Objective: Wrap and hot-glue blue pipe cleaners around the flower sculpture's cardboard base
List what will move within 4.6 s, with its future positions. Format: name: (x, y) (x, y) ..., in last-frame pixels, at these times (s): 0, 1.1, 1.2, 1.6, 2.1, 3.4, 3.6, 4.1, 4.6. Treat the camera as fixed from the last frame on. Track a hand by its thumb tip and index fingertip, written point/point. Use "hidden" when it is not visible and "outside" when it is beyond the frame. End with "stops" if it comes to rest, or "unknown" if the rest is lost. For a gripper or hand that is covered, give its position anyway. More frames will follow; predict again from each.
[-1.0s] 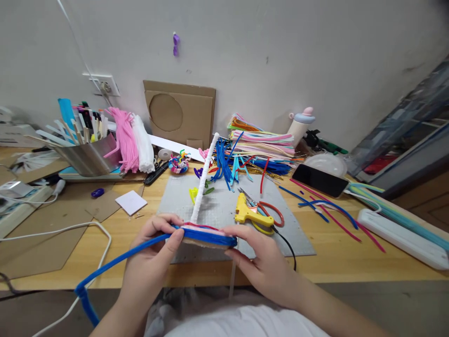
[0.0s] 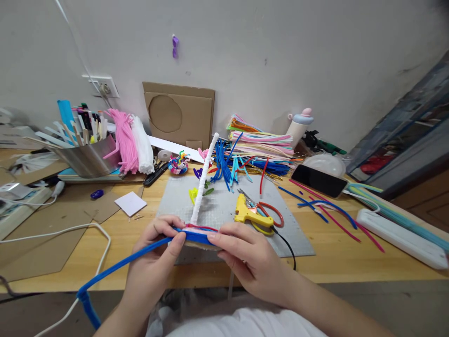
left hand: (181, 231)/(175, 239) (180, 228)/(173, 235) (180, 227)/(173, 234) (179, 229)/(172, 236) (180, 229)/(171, 236) (179, 228)/(172, 234) (180, 227)/(173, 234) (186, 229)/(181, 238) (191, 229)/(185, 240)
right hand: (225, 252)/(207, 239) (237, 266)/(223, 247) (240, 266)/(225, 251) (228, 239)/(224, 240) (231, 241)/(226, 244) (241, 261)/(224, 235) (239, 256)/(220, 235) (218, 257)/(200, 240) (218, 250)/(198, 240)

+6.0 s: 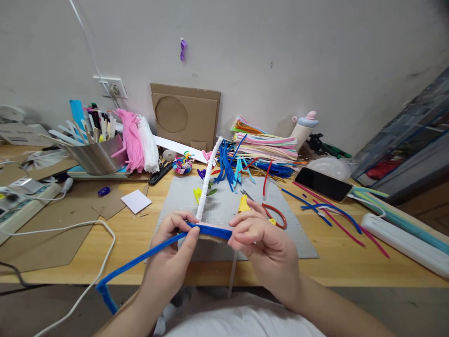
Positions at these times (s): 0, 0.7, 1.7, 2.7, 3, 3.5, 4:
long blue pipe cleaner strip: (135, 261) (135, 262) (135, 265) (154, 288) (154, 288) (153, 295) (148, 293)
left hand: (196, 225)/(189, 234) (193, 226)/(187, 235) (194, 227)/(189, 236) (189, 251)/(192, 252) (188, 251)/(191, 255) (200, 254)/(201, 248) (197, 246)/(199, 250)
right hand: (233, 237)/(237, 249) (309, 190)/(300, 204) (281, 199)/(282, 191) (226, 249)/(224, 237) (228, 255)/(218, 250) (230, 257)/(217, 251) (228, 259)/(226, 251)

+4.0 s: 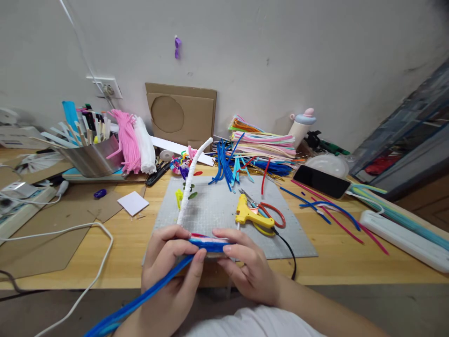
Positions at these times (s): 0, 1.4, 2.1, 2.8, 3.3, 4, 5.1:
right hand: (226, 261)/(223, 254) (228, 248)/(226, 259) (234, 239)/(248, 249) (314, 213)/(301, 214) (251, 240)/(247, 213) (229, 249)/(215, 258) (230, 250)/(214, 258)

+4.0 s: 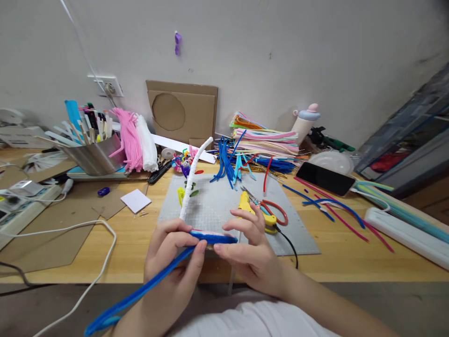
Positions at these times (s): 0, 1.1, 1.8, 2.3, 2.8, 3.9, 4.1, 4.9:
flower sculpture with cardboard base and white stem: (212, 237) (210, 238) (208, 239) (197, 233) (195, 235) (192, 235) stops
long blue pipe cleaner strip: (142, 291) (139, 292) (135, 286) (143, 260) (150, 262) (151, 253) stops
yellow hot glue gun: (246, 204) (246, 204) (246, 204) (246, 204) (246, 204) (245, 208) (243, 209) (293, 191)
left hand: (196, 240)/(199, 246) (194, 238)/(197, 245) (193, 241)/(195, 249) (205, 234)/(191, 213) (202, 237)/(180, 217) (205, 233)/(171, 209) (204, 233)/(172, 210) (206, 234)/(165, 205)
right hand: (230, 246)/(215, 255) (231, 247)/(215, 254) (217, 255)/(207, 235) (212, 253)/(205, 235) (214, 257)/(205, 239) (253, 217)/(247, 206) (253, 216)/(246, 203) (287, 201)/(275, 198)

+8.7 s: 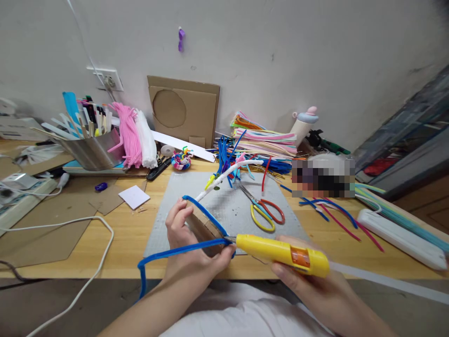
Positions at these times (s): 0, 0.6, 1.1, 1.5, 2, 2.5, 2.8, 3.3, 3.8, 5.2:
flower sculpture with cardboard base and white stem: (205, 227) (206, 227) (203, 226) (197, 225) (196, 225) (197, 224) (197, 224) (198, 225) (194, 222) (196, 231)
long blue pipe cleaner strip: (174, 252) (175, 251) (168, 248) (161, 242) (159, 243) (160, 243) (160, 243) (161, 245) (159, 236) (140, 252)
yellow hot glue gun: (285, 254) (291, 265) (302, 208) (256, 199) (282, 198) (295, 206) stops
scissors with red and yellow handles: (257, 204) (257, 204) (257, 204) (257, 204) (257, 204) (257, 204) (256, 204) (233, 207) (230, 203) (230, 203)
left hand: (225, 240)/(195, 208) (224, 239)/(196, 208) (220, 236)/(189, 206) (215, 233)/(179, 207) (214, 234)/(179, 208) (213, 233)/(181, 207) (214, 234)/(181, 207) (216, 234)/(182, 208) (208, 227)/(172, 205) (173, 236)/(175, 240)
right hand: (270, 261)/(271, 268) (269, 266)/(278, 278) (287, 222)/(279, 220) (261, 209)/(255, 202) (287, 210)/(285, 196) (306, 214)/(301, 206) (264, 213)/(263, 208) (243, 209)/(237, 209) (221, 249)/(210, 221) (230, 250)/(212, 249)

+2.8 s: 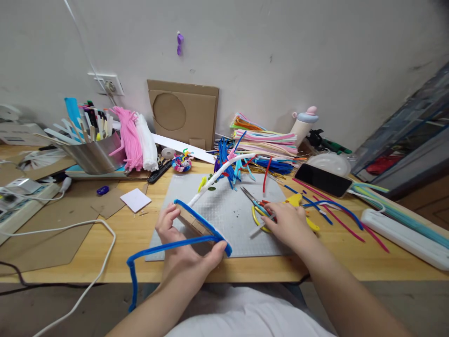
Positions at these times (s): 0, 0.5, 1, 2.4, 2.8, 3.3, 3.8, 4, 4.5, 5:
flower sculpture with cardboard base and white stem: (199, 227) (199, 228) (196, 225) (198, 234) (198, 235) (198, 234) (201, 234) (201, 232) (201, 232) (206, 232)
long blue pipe cleaner strip: (162, 247) (164, 249) (161, 240) (142, 256) (142, 254) (144, 239) (147, 228) (149, 227) (153, 229) (157, 230)
scissors with red and yellow handles: (258, 206) (235, 209) (231, 205) stops
left hand: (216, 237)/(183, 211) (218, 237)/(184, 211) (210, 230)/(174, 209) (176, 239)/(177, 244) (175, 239)/(174, 244) (177, 230)/(171, 237) (182, 222)/(168, 229) (187, 219)/(172, 226) (190, 220)/(177, 229) (195, 219)/(183, 228)
right hand: (266, 214)/(265, 209) (245, 211)/(239, 211) (224, 252)/(212, 224) (233, 253)/(214, 252) (233, 254)/(214, 254) (233, 253)/(216, 255) (230, 252)/(218, 236) (225, 253)/(211, 227) (230, 249)/(206, 233) (224, 260)/(214, 227)

